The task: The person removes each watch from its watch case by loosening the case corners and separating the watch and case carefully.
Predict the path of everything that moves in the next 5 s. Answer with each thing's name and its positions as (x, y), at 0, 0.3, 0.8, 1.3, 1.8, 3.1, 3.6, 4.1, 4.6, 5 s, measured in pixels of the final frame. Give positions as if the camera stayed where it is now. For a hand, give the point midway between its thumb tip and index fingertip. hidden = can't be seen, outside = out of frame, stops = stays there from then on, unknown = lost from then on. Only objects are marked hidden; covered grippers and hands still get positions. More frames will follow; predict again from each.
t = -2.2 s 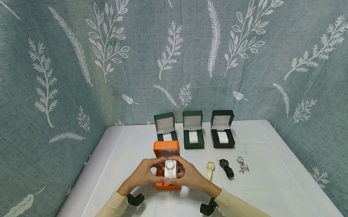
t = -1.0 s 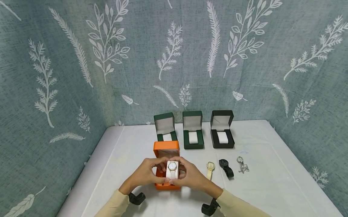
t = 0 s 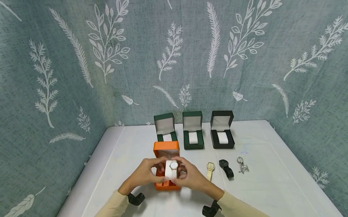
round watch with white strap: (173, 166) (174, 167) (175, 166) (176, 167) (180, 166) (190, 165) (192, 164) (191, 167) stops
right hand: (167, 168) (166, 169) (168, 168) (169, 169) (174, 168) (184, 167) (185, 165) (185, 165) (184, 169) (185, 168)

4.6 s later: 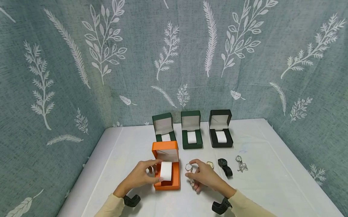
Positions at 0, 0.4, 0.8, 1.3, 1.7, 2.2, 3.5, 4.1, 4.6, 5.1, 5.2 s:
left hand: (159, 169) (158, 169) (158, 168) (158, 168) (158, 168) (160, 171) (162, 171) (162, 173) (152, 167) (152, 172) (152, 171)
right hand: (182, 169) (184, 168) (181, 168) (175, 172) (172, 174) (171, 174) (170, 174) (170, 174) (172, 172) (172, 176) (172, 176)

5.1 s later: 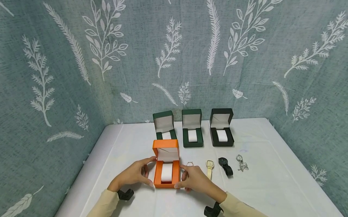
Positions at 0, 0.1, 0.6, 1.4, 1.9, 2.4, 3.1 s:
orange watch box: (166, 164) (166, 164) (163, 164) (143, 151) (139, 142) (140, 139) (139, 137)
white watch cushion: (167, 172) (167, 172) (164, 172) (144, 159) (140, 150) (139, 146) (139, 144)
left hand: (152, 170) (152, 169) (149, 171) (130, 159) (126, 150) (127, 145) (127, 145)
right hand: (172, 174) (172, 174) (168, 175) (150, 159) (144, 149) stops

